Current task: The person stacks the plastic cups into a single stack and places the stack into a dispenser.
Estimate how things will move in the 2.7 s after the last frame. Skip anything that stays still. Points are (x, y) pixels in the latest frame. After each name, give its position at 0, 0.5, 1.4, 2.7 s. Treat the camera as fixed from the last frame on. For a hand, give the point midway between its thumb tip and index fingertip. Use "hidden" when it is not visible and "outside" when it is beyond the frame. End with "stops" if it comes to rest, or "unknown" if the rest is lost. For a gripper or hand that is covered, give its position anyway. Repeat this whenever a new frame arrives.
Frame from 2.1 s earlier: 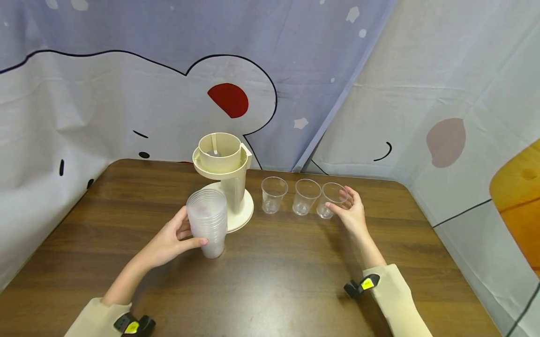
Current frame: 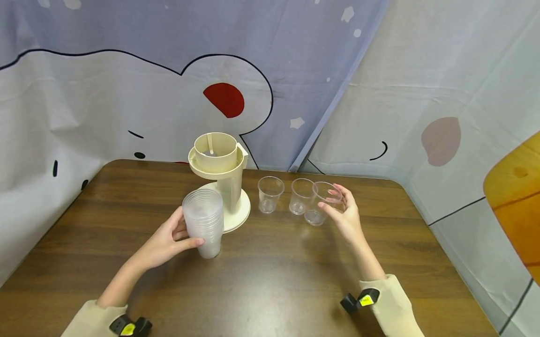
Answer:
clear plastic cup: (323, 203) (314, 197) (291, 190) (260, 179)
right hand: (326, 193) (318, 187) (295, 179) (264, 169)

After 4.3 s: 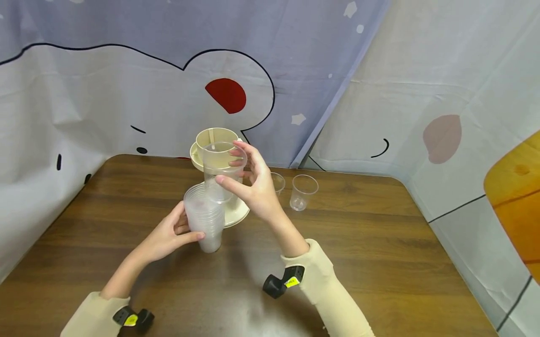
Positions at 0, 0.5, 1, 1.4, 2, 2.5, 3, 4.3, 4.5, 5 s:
clear plastic cup: (223, 171) (215, 171) (204, 178) (205, 187) (202, 194) (203, 200) stops
right hand: (227, 160) (218, 161) (209, 167) (209, 175) (207, 182) (208, 190) (208, 193) (208, 195) (211, 197) (229, 200)

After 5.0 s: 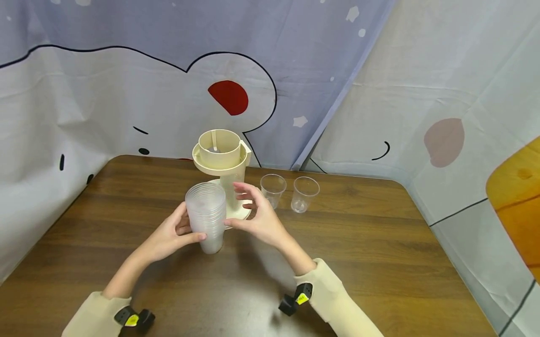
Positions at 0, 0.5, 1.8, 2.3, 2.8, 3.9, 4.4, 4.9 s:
right hand: (230, 201) (256, 198) (307, 198) (317, 191) (316, 190) (307, 188) stops

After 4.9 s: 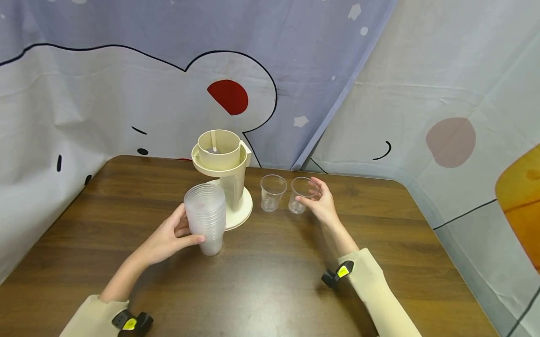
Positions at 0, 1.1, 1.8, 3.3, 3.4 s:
clear plastic cup: (301, 195) (305, 197) (308, 197) (282, 196) (279, 195)
right hand: (304, 187) (307, 189) (308, 188) (282, 187) (279, 186)

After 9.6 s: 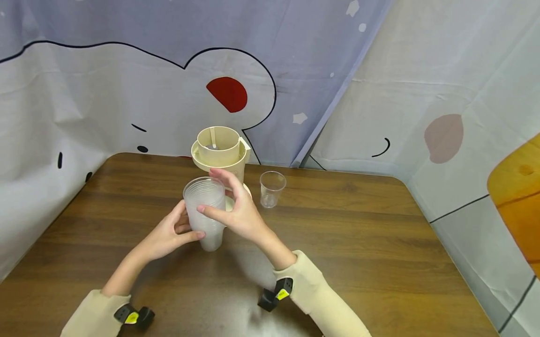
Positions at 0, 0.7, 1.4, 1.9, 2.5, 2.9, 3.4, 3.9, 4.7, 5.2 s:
right hand: (207, 188) (207, 191) (211, 193) (226, 192) (248, 189) (261, 183) (272, 179) (275, 178) (273, 182) (273, 183)

